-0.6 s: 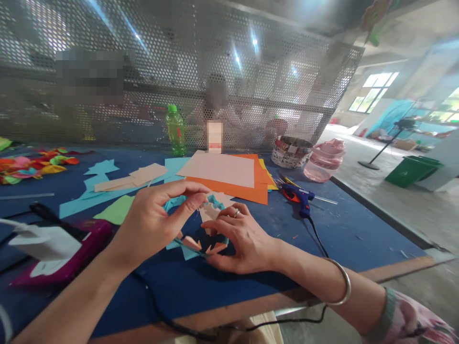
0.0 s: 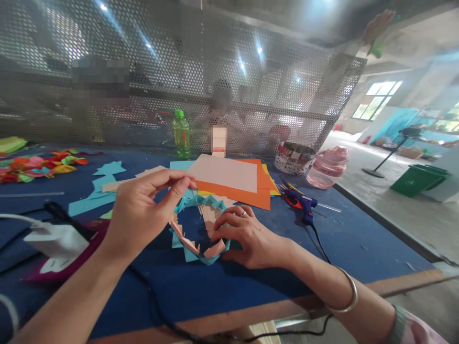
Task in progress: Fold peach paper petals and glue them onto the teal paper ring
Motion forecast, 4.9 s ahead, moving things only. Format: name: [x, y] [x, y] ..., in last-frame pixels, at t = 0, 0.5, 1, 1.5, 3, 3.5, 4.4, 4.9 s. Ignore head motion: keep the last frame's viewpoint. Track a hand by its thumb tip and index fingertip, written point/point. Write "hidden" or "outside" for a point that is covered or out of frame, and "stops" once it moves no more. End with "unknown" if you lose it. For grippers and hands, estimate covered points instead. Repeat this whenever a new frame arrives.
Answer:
teal paper ring with peach petals: [200, 226] [206, 203] [229, 178] stops
small peach paper square: hidden hidden [218, 216] [218, 216] [220, 215] [222, 215] [219, 210] [221, 205]
left hand: [190, 181]/[195, 179] [155, 164]/[164, 160] [187, 184]/[194, 185] [214, 206]/[218, 210] [213, 206]/[215, 210] [213, 207]/[215, 212] [213, 200]/[210, 198] [200, 202]/[199, 201]
right hand: [220, 260]/[213, 241] [224, 229]/[226, 232] [223, 194]/[226, 187] [223, 211]/[223, 216] [227, 216]/[223, 217] [229, 216]/[233, 205] [237, 201]/[235, 202] [240, 195]/[236, 194]

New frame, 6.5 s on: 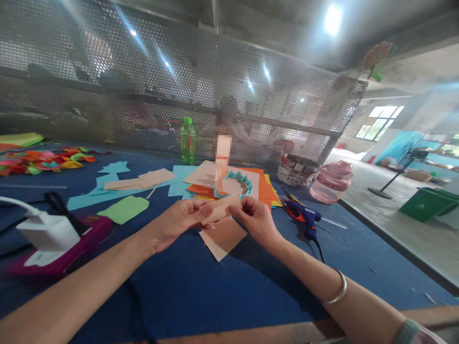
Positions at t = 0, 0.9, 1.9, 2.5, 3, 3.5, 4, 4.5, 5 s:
left hand: [217, 207]/[224, 209] [220, 219]/[222, 216] [221, 220]/[222, 221] [222, 220]/[221, 225] [222, 219]/[221, 225] [222, 218]/[223, 222] [224, 223]/[225, 223] [222, 229]/[222, 225] [213, 220]/[211, 211]
right hand: [230, 207]/[236, 213] [229, 208]/[234, 219] [229, 207]/[243, 224] [230, 207]/[243, 226] [230, 207]/[241, 226] [223, 218]/[228, 224] [218, 224]/[220, 228] [217, 227]/[223, 231] [230, 209]/[234, 214]

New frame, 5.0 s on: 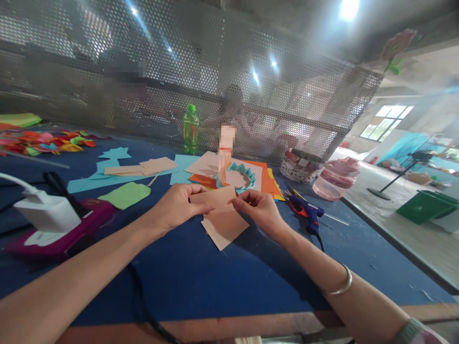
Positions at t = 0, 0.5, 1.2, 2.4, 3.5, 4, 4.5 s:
small peach paper square: [214, 198] [221, 206] [223, 200] [220, 201] [234, 193] [221, 201] [213, 195]
left hand: [216, 210]/[213, 200] [224, 217]/[225, 207] [214, 210]/[211, 203] [224, 210]/[224, 206] [211, 189]/[205, 191] [220, 211]/[216, 210] [214, 202]/[209, 204]
right hand: [233, 199]/[236, 205] [220, 216]/[221, 214] [228, 207]/[229, 210] [223, 210]/[221, 208] [233, 201]/[231, 200] [226, 209]/[228, 213] [238, 193]/[238, 199]

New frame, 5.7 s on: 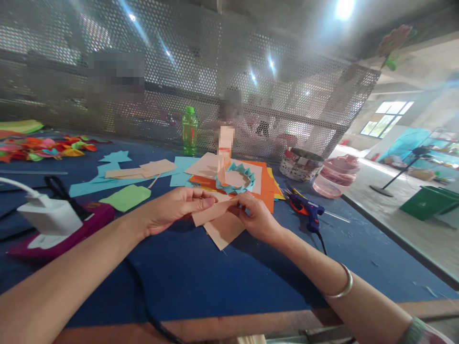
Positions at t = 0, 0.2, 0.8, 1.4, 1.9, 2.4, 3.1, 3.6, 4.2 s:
small peach paper square: [214, 211] [213, 213] [211, 216] [213, 216] [212, 217] [213, 223] [207, 208] [216, 202] [221, 203]
left hand: [220, 200]/[223, 200] [220, 203]/[227, 206] [219, 214]/[225, 209] [218, 209]/[222, 215] [220, 209]/[224, 214] [222, 216]/[226, 216] [220, 220]/[224, 209] [220, 222]/[222, 213] [222, 226]/[229, 213]
right hand: [231, 208]/[230, 212] [234, 206]/[227, 211] [232, 209]/[228, 190] [233, 209]/[230, 198] [235, 208]/[230, 201] [234, 211]/[227, 207] [218, 228]/[214, 230] [219, 220]/[218, 219] [222, 214]/[227, 217]

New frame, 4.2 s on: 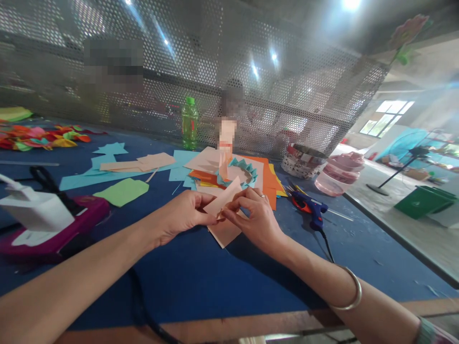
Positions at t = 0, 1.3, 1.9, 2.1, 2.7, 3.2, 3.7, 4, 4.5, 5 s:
small peach paper square: [223, 199] [220, 196] [223, 190] [223, 190] [225, 192] [226, 191] [226, 191] [226, 191] [225, 184] [223, 197]
left hand: [224, 224]/[232, 210] [229, 218]/[229, 211] [224, 211]/[224, 204] [226, 211]/[226, 204] [225, 209]/[221, 217] [226, 208]/[220, 217] [223, 207]/[217, 213] [220, 207]/[215, 211] [226, 204]/[221, 213] [208, 203]/[227, 187]
right hand: [224, 211]/[229, 214] [223, 209]/[232, 213] [224, 205]/[225, 210] [224, 207]/[226, 210] [225, 207]/[228, 210] [225, 207]/[223, 211] [227, 205]/[230, 214] [231, 202]/[233, 212] [229, 201]/[229, 206] [228, 208]/[229, 202]

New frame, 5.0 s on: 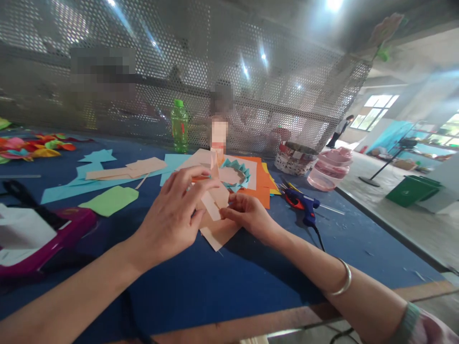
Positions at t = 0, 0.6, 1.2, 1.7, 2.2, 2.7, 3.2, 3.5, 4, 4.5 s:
small peach paper square: [214, 200] [217, 217] stops
left hand: [199, 207]/[217, 190] [208, 224]/[208, 234] [213, 218]/[208, 224] [211, 218]/[204, 224] [211, 218]/[204, 225] [211, 218]/[204, 224] [212, 217]/[204, 224] [211, 218]/[202, 223] [203, 217]/[199, 220] [210, 220]/[206, 222]
right hand: [221, 211]/[222, 205] [229, 213]/[219, 212] [242, 221]/[224, 232] [242, 221]/[226, 235] [244, 220]/[226, 233] [242, 219]/[217, 226] [240, 224]/[219, 234] stops

